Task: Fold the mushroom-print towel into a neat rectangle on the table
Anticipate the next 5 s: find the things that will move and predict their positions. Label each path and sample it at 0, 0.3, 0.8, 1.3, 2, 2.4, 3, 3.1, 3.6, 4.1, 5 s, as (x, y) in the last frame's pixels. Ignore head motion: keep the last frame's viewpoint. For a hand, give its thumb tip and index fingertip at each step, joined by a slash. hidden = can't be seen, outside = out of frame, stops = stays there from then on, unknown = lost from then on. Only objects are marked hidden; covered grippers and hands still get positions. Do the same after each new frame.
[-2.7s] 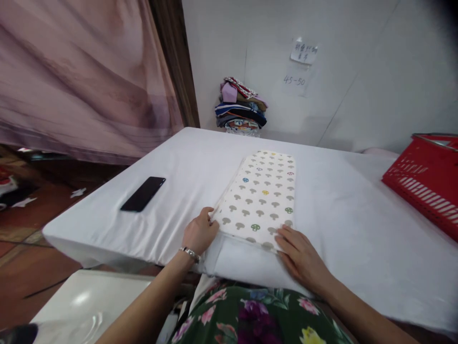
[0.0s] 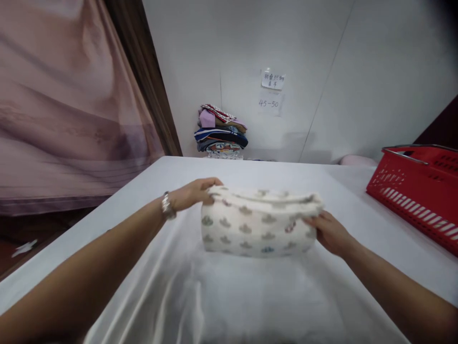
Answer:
white mushroom-print towel: (259, 222) (255, 214) (255, 215) (257, 215) (258, 218) (258, 215) (260, 219) (262, 221) (281, 227) stops
left hand: (215, 203)/(224, 192) (236, 187)/(234, 188) (234, 192)/(225, 185) (235, 220)/(230, 206) (258, 225)/(254, 211) (236, 204)/(231, 196) (236, 210)/(235, 215) (238, 214)/(238, 218) (286, 267)/(286, 272) (243, 226)/(244, 227) (258, 192)/(256, 190)
right hand: (302, 217)/(292, 213) (280, 195)/(275, 199) (282, 200)/(288, 198) (286, 227)/(291, 212) (266, 216)/(269, 204) (279, 203)/(284, 192) (280, 201)/(288, 191) (280, 201)/(286, 190) (269, 192)/(261, 176) (269, 215)/(265, 204) (254, 258)/(250, 228)

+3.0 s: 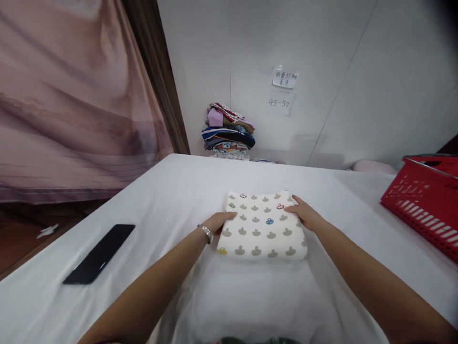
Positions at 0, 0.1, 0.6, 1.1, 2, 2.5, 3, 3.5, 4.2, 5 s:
white mushroom-print towel: (262, 225) (264, 227) (283, 237) (281, 235) (283, 233) stops
left hand: (238, 214)/(237, 219) (240, 219)/(240, 222) (286, 281)/(286, 286) (244, 231)/(245, 233) (262, 196)/(260, 194) (258, 196)/(253, 203) (257, 203)/(253, 206) (259, 208)/(250, 212) (254, 221)/(248, 217) (253, 219)/(246, 211)
right hand: (284, 208)/(293, 197) (284, 207)/(291, 196) (273, 197)/(266, 180) (272, 222)/(269, 209) (253, 266)/(251, 234) (255, 267)/(250, 236) (261, 271)/(256, 240) (295, 260)/(293, 238) (320, 245)/(322, 234) (313, 232)/(314, 226)

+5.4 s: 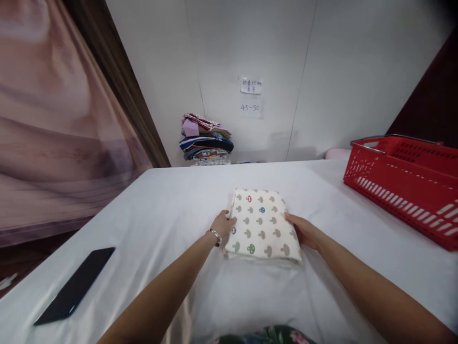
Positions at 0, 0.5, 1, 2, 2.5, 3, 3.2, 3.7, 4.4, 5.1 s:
white mushroom-print towel: (260, 224) (261, 223) (263, 224) (263, 227) (260, 230) (257, 230) (256, 232) (257, 231) stops
left hand: (235, 218)/(229, 212) (234, 219)/(229, 213) (239, 224)/(230, 212) (246, 263)/(246, 240) (225, 255)/(232, 238) (223, 252)/(228, 241) (226, 255)/(231, 246) (232, 255)/(232, 243) (239, 251)/(233, 254) (231, 253)/(232, 255)
right hand: (283, 215)/(277, 218) (285, 218)/(284, 211) (295, 265)/(300, 233) (301, 263)/(291, 239) (295, 265)/(282, 246) (244, 263)/(233, 244) (243, 249)/(238, 239) (240, 260)/(233, 244) (243, 243)/(245, 246) (240, 263)/(235, 244)

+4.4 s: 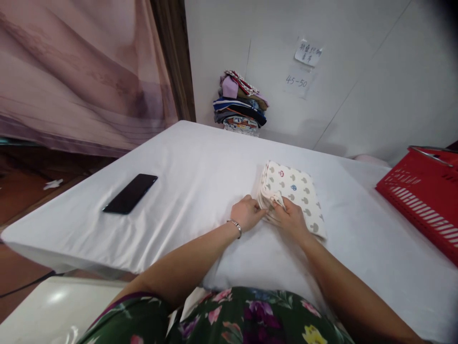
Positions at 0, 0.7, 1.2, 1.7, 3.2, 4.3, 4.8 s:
white mushroom-print towel: (291, 197) (289, 198) (291, 199) (293, 199) (296, 218) (265, 186) (265, 188)
left hand: (267, 210)/(258, 211) (257, 210)/(257, 212) (253, 203)/(255, 203) (263, 204)/(260, 200) (267, 184)/(264, 189) (237, 184)/(227, 186) (239, 186)/(227, 190)
right hand: (276, 203)/(274, 207) (264, 220)/(263, 204) (268, 219)/(261, 205) (284, 221)/(269, 204) (309, 259)/(296, 244) (298, 212)/(288, 203) (296, 205)/(294, 213)

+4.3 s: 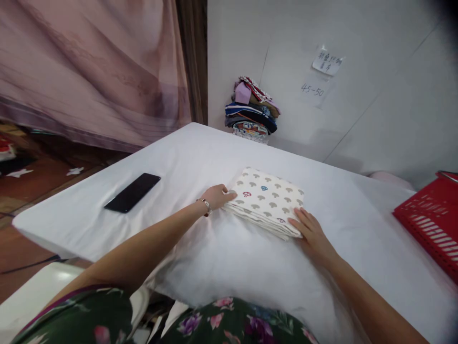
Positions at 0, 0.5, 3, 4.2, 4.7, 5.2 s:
left hand: (237, 194)/(228, 194) (238, 197)/(226, 199) (228, 202)/(228, 202) (227, 196)/(223, 201) (236, 187)/(233, 178) (251, 192)/(248, 182)
right hand: (299, 233)/(290, 221) (297, 225)/(295, 232) (238, 165)/(240, 163) (234, 185)/(240, 173) (247, 202)/(254, 189) (274, 198)/(280, 188)

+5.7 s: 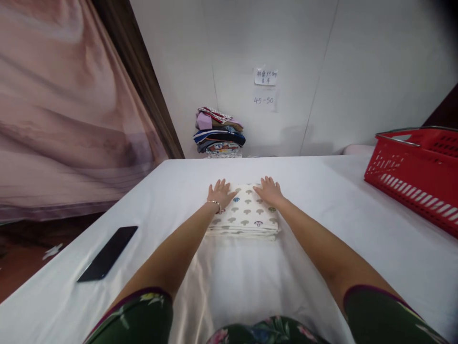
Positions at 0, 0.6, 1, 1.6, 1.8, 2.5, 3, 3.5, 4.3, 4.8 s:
left hand: (235, 193)/(230, 185) (233, 192)/(228, 186) (273, 237)/(268, 226) (271, 226)/(269, 227) (272, 226)/(271, 226) (265, 217)/(267, 214) (268, 223)/(271, 221) (271, 227)/(269, 223) (276, 237)/(272, 234) (231, 228)/(237, 221)
right hand: (255, 189)/(261, 181) (277, 198)/(275, 197) (276, 222)/(278, 229) (278, 225)/(281, 230) (277, 226)/(280, 230) (275, 228)/(279, 237) (278, 223)/(283, 229) (281, 218)/(279, 224) (274, 226)/(271, 226) (274, 228)/(269, 224)

